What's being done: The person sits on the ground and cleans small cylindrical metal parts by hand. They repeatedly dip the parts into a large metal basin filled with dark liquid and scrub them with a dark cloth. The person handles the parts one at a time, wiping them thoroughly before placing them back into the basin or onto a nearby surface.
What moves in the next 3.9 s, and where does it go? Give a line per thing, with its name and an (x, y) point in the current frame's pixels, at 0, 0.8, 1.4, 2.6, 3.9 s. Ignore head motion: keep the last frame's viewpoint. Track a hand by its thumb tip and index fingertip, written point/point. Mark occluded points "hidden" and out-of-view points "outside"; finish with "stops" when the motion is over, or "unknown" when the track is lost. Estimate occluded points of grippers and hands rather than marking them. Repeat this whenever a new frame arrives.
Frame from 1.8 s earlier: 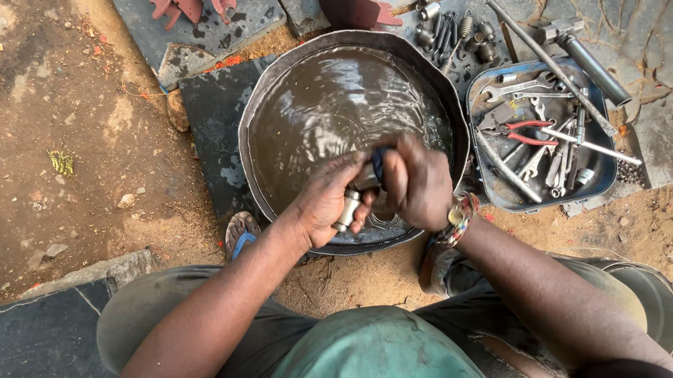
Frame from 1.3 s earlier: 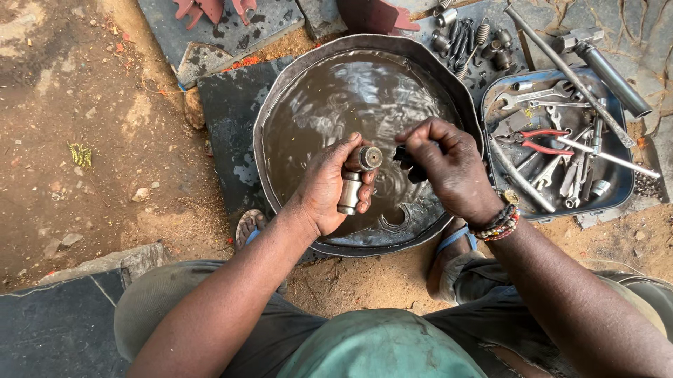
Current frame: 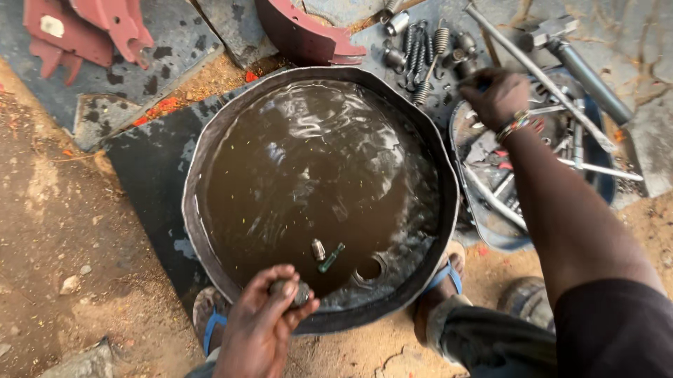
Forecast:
dark blue cloth: (481, 83) (392, 128) (338, 175) (346, 286) (350, 289)
cylindrical steel part: (291, 291) (281, 262) hidden (320, 287) (335, 303)
left hand: (291, 287)/(293, 274) (268, 251)/(272, 254) (240, 262)/(257, 259) (302, 278)/(316, 275) (312, 287)/(330, 285)
right hand: (460, 91)/(474, 79) (402, 116)/(397, 101) (332, 184)/(326, 168) (349, 260)/(335, 249) (342, 257)/(333, 260)

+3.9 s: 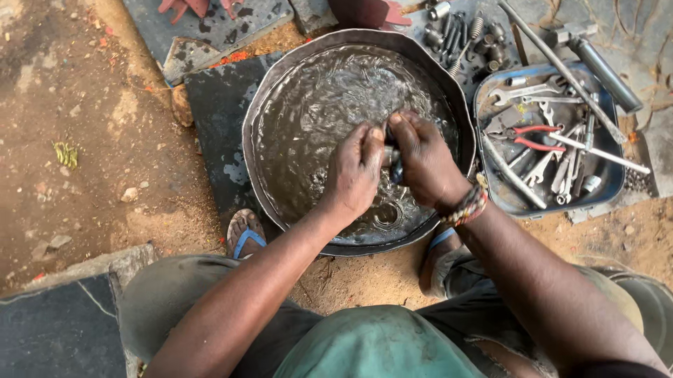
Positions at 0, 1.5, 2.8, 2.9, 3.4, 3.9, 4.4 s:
dark blue cloth: (395, 158) (397, 177) (419, 127) (419, 128) (382, 153) (391, 156) (402, 128)
cylindrical steel part: (387, 156) hidden (354, 140) (357, 146) (358, 156) (378, 164) (363, 167)
left hand: (375, 135)/(383, 147) (392, 178)/(387, 158) (364, 146)/(355, 125) (359, 138)/(358, 129) (372, 150)/(366, 151) (387, 168)/(377, 154) (353, 135)/(366, 163)
right hand: (396, 125)/(385, 136) (394, 145)/(377, 163) (438, 101)/(412, 118) (438, 104)/(409, 117) (394, 141)/(378, 148) (405, 148)/(389, 160) (409, 117)/(402, 110)

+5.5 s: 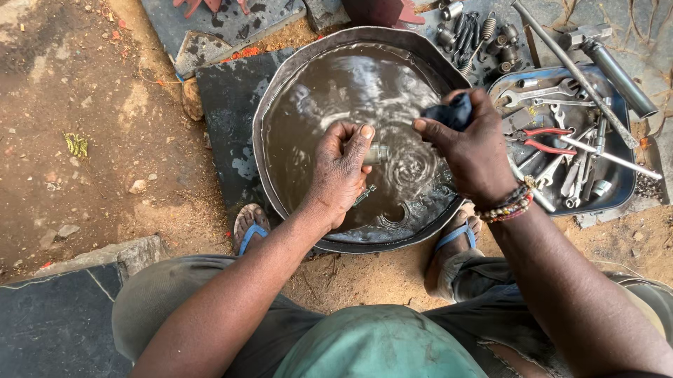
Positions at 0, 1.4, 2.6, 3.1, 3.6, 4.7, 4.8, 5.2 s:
dark blue cloth: (450, 112) (411, 155) (422, 147) (407, 149) (421, 149) (403, 172) (406, 171) (418, 167)
cylindrical steel part: (372, 154) (389, 168) (387, 156) (394, 170) (378, 145) (385, 149) (386, 150) (397, 145)
left hand: (370, 131)/(366, 143) (386, 145)/(389, 157) (393, 172)/(388, 148) (391, 153)/(390, 178) (390, 159)/(383, 134) (373, 143)/(369, 138) (372, 143)/(369, 140) (364, 140)/(362, 136)
right hand: (420, 124)/(440, 108) (397, 145)/(407, 155) (429, 130)/(413, 138) (401, 144)/(406, 142) (430, 122)/(419, 136) (389, 168)/(384, 140) (390, 167)/(385, 141) (405, 154)/(403, 140)

